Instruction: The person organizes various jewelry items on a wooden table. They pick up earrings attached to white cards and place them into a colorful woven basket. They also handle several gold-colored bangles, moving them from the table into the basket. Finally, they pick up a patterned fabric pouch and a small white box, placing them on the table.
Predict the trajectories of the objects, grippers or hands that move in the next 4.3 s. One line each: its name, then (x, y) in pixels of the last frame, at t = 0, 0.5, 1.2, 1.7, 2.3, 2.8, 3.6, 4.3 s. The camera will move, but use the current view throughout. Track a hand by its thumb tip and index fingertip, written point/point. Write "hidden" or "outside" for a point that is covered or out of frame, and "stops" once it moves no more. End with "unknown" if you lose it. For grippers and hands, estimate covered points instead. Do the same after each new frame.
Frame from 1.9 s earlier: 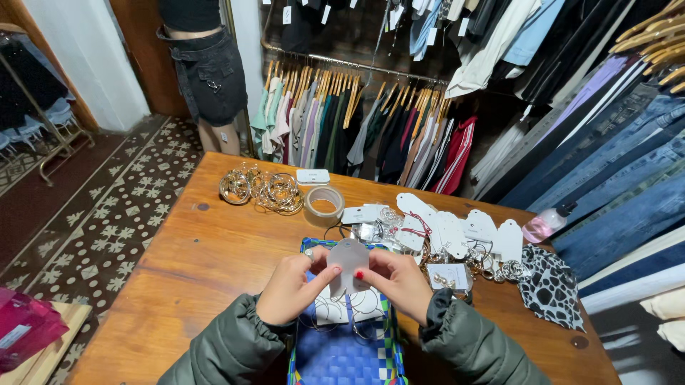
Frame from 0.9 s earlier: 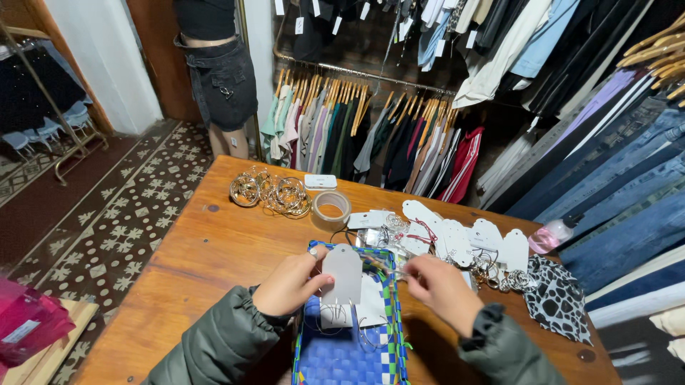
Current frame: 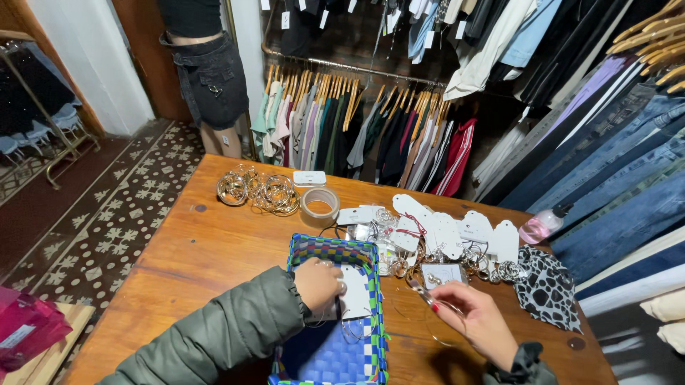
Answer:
white card with thin hoop earrings: (324, 310) (309, 285) stops
silver hoop earrings with small tag: (417, 296) (345, 270) (340, 279) (347, 279) stops
rectangular white earring card: hidden hidden hidden hidden (447, 230) (472, 217) (395, 216) (370, 220)
left hand: (330, 295)/(338, 295) (293, 281)/(298, 277) (302, 283)/(313, 266) (296, 281)/(312, 271) (292, 281)/(311, 273) (291, 280)/(314, 273) (286, 289)/(312, 273) (290, 288)/(316, 272)
right hand: (433, 307)/(429, 300) (362, 270)/(359, 267) (360, 267)/(352, 262) (456, 235)/(464, 246) (454, 235)/(459, 237) (479, 222)/(483, 222) (399, 222)/(418, 196) (468, 228)/(484, 214)

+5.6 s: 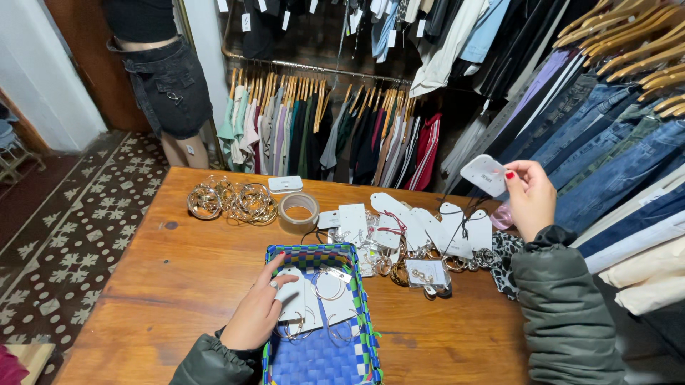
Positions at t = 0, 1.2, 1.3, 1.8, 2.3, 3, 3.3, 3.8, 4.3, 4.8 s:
white card with black cord: (485, 175) (358, 219) (358, 219) (358, 219) hidden hidden hidden hidden hidden hidden
white card with red cord: (390, 230) (390, 230) (390, 230) (391, 222) (351, 220) stops
gold hoop earrings with small tag: hidden hidden hidden hidden hidden (418, 227) (381, 239) (326, 295) (326, 291) (323, 287)
left hand: (273, 297)/(297, 282) (272, 300)/(298, 283) (273, 300)/(298, 284) (273, 299)/(298, 284) (273, 300)/(298, 285) (278, 295)/(296, 280) (332, 276)/(323, 275) (321, 276)/(319, 275) (317, 274)/(325, 274) (321, 268)/(325, 260)
right hand: (511, 174)/(507, 171) (417, 219)/(416, 223) (409, 237)/(412, 239) (405, 227)/(406, 232) (383, 220)/(379, 223) (421, 215)/(419, 217) (390, 228)/(383, 225) (345, 265)/(340, 244) (366, 274)/(360, 255) (443, 255)/(439, 243)

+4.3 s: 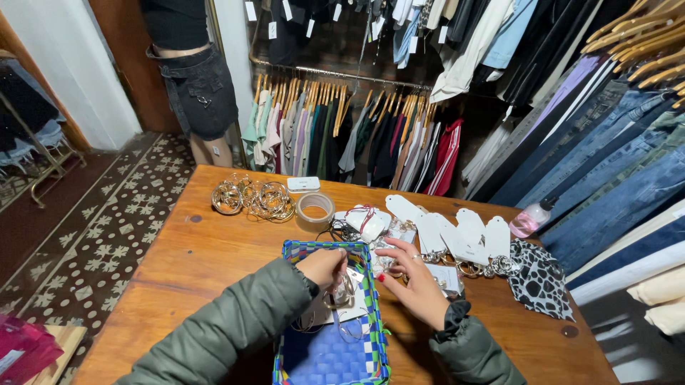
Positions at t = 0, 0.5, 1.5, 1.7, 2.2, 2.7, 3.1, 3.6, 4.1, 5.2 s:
gold hoop earrings with small tag: (340, 291) (338, 287) (327, 286) (327, 286) (327, 286) (327, 286) (327, 286) (327, 286) (327, 286) hidden
white card with silver earrings: hidden hidden (431, 240) (426, 236) (437, 227) (341, 284) stops
white card with chunky silver earrings: hidden hidden hidden hidden hidden (428, 239) (428, 239) (428, 238) (430, 238) (330, 284)
left hand: (332, 273)/(341, 274) (336, 268)/(341, 261) (316, 306)/(331, 300) (314, 305)/(330, 300) (317, 302)/(332, 300) (290, 300)/(306, 258) (289, 301)/(306, 261) (288, 300)/(306, 264) (288, 297)/(305, 276) (291, 298)/(308, 262)
right hand: (380, 275)/(374, 256) (459, 261)/(455, 249) (417, 229)/(425, 216) (411, 234)/(422, 213) (447, 217)/(446, 216) (346, 267)/(339, 256) (343, 280)/(333, 259) (431, 218)/(427, 212) (428, 238)/(425, 215) (329, 272)/(321, 249)

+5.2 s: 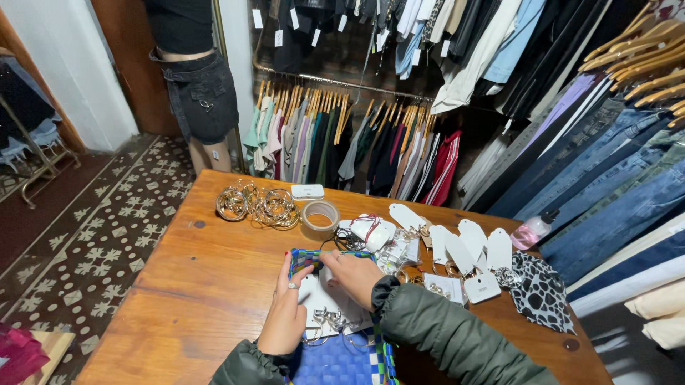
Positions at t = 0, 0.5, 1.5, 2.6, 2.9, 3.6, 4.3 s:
white card with gold earrings: (406, 217) (410, 210) (419, 194) (315, 287) stops
brown card with gold hoop earrings: hidden hidden hidden hidden hidden (475, 217) (340, 267)
left hand: (293, 308)/(311, 271) (289, 307)/(302, 269) (288, 308)/(307, 274) (290, 305)/(297, 256) (289, 305)/(301, 260) stops
right hand: (332, 281)/(324, 259) (376, 216)/(377, 217) (430, 200)/(431, 200) (324, 289)/(334, 288) (435, 244)/(450, 230) (480, 225)/(471, 223) (347, 281)/(349, 282)

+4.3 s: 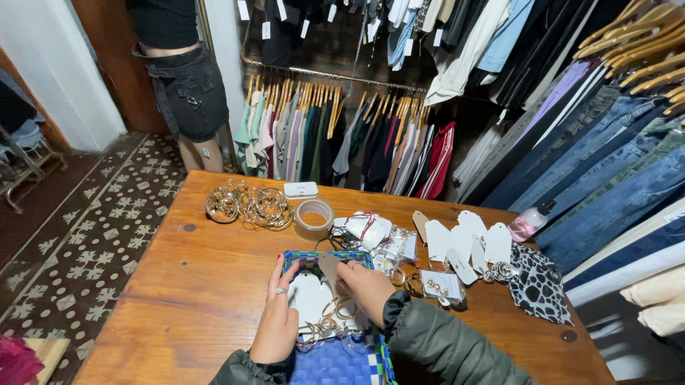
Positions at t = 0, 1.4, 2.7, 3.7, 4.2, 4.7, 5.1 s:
brown card with gold hoop earrings: (333, 275) (346, 294) stops
white card with hoop earrings: (460, 245) (461, 240) (307, 291) (308, 295) (308, 295) (308, 295) hidden
white card with silver hoop earrings: (439, 242) (439, 242) (439, 242) (446, 230) (342, 272) (324, 279) (326, 291)
right hand: (343, 282)/(345, 283) (461, 237)/(474, 219) (314, 289)/(320, 265) (444, 238)/(449, 234) (347, 286)/(338, 259) (329, 290)/(323, 267) (329, 291)/(324, 279)

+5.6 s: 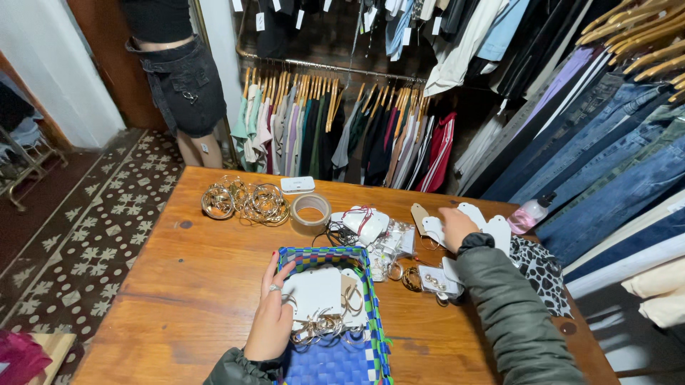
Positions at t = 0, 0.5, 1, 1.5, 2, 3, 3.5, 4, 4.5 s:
white card with small hoop earrings: (435, 229) (439, 231) (428, 217) (295, 285) (306, 290) stops
brown-backed white card with hoop earrings: (418, 217) (418, 217) (418, 217) (418, 217) (418, 217) (429, 208) (324, 285) (331, 288) (336, 288)
right hand: (445, 227)/(440, 208) (451, 239)/(448, 224) (444, 230)/(446, 228) (312, 296)/(315, 291) (320, 284)/(320, 283) (447, 209)/(443, 206) (342, 287)/(345, 286) (348, 300)/(343, 307) (430, 241)/(425, 236)

